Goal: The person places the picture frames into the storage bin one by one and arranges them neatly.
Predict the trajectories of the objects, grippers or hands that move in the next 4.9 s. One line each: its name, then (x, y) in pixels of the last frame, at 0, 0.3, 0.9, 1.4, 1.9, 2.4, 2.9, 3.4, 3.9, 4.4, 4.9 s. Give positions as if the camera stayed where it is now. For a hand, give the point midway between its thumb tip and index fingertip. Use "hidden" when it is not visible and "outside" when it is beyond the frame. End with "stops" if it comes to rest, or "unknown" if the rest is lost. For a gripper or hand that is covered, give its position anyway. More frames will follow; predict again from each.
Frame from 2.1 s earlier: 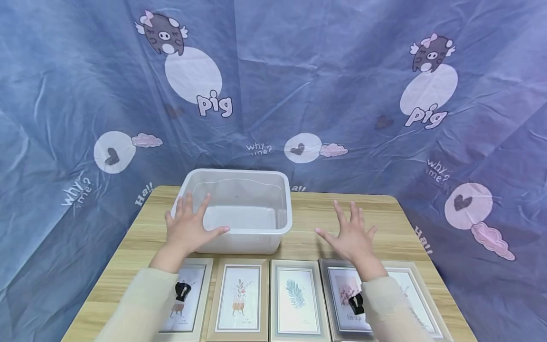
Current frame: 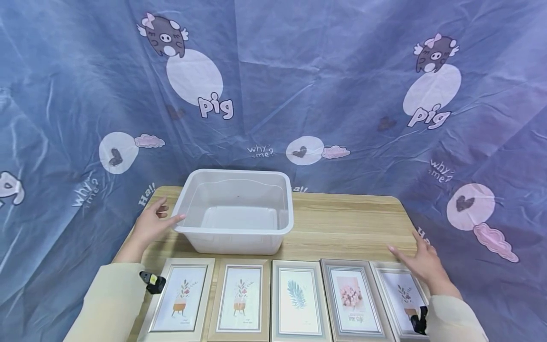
cream picture frame with potted plant print: (406, 299) (406, 299) (406, 299) (406, 299) (406, 299) (406, 299) (407, 298) (408, 298) (408, 297) (410, 291) (414, 284)
right hand: (414, 240) (421, 249) (431, 262) (434, 270) (429, 273) (422, 271) (423, 271) (426, 272) (427, 269) (430, 261) (435, 248)

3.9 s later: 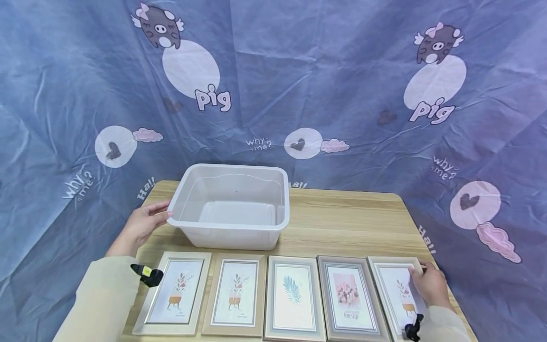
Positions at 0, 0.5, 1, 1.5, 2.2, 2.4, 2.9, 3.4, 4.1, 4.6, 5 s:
cream picture frame with potted plant print: (404, 295) (406, 290) (409, 281) (412, 277) (408, 242) (405, 236) (386, 214) (359, 185) (331, 164) (303, 159) (286, 165)
right hand: (427, 268) (430, 260) (435, 247) (437, 241) (450, 221) (448, 217) (433, 201) (409, 181) (372, 163) (337, 159) (314, 164)

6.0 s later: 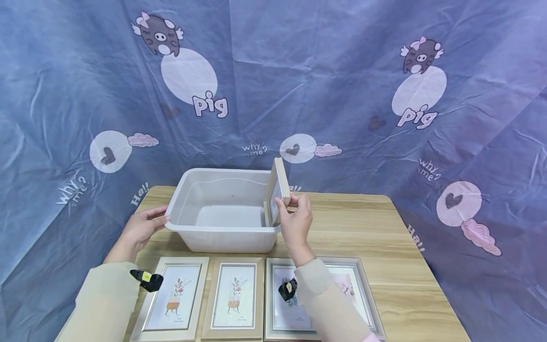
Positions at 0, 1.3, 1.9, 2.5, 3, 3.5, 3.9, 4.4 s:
right hand: (288, 200) (282, 215) (283, 216) (297, 219) (318, 234) (338, 243) (353, 246) (360, 253)

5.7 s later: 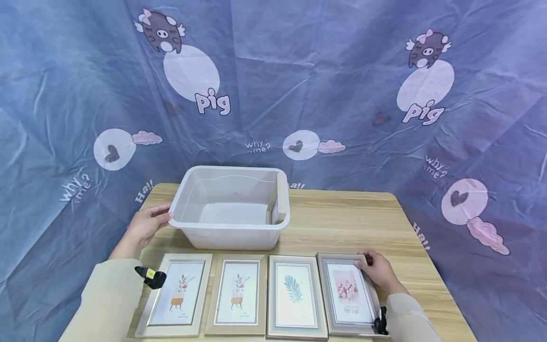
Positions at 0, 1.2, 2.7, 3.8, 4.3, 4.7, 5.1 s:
silver picture frame with pink flower print: (348, 293) (352, 284) (351, 218) (329, 165) (304, 155) (284, 155) (272, 166)
right hand: (365, 262) (373, 246) (388, 210) (371, 164) (345, 153) (322, 152) (305, 163)

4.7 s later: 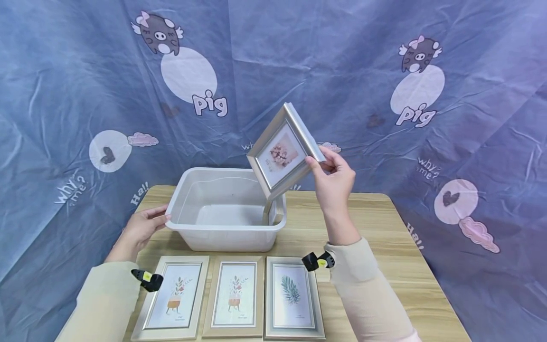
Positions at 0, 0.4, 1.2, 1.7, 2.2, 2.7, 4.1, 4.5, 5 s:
silver picture frame with pink flower print: (282, 152) (270, 166) (263, 189) (263, 195) (265, 200) stops
right hand: (319, 151) (302, 162) (282, 188) (276, 196) (274, 199) (273, 205) (273, 212) (275, 208) (285, 211)

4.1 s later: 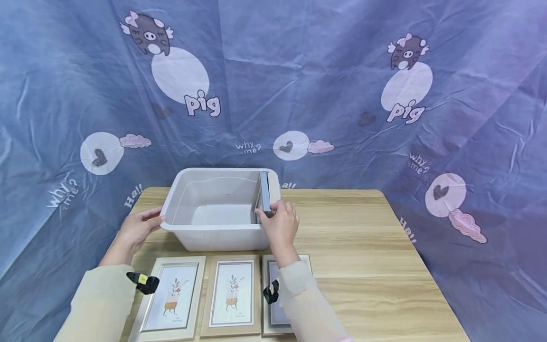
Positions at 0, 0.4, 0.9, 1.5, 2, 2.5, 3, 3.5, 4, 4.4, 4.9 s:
right hand: (268, 211) (270, 207) (280, 209) (299, 229) (306, 245) (306, 255) (307, 260) (307, 260) (309, 254) (312, 248) (317, 249)

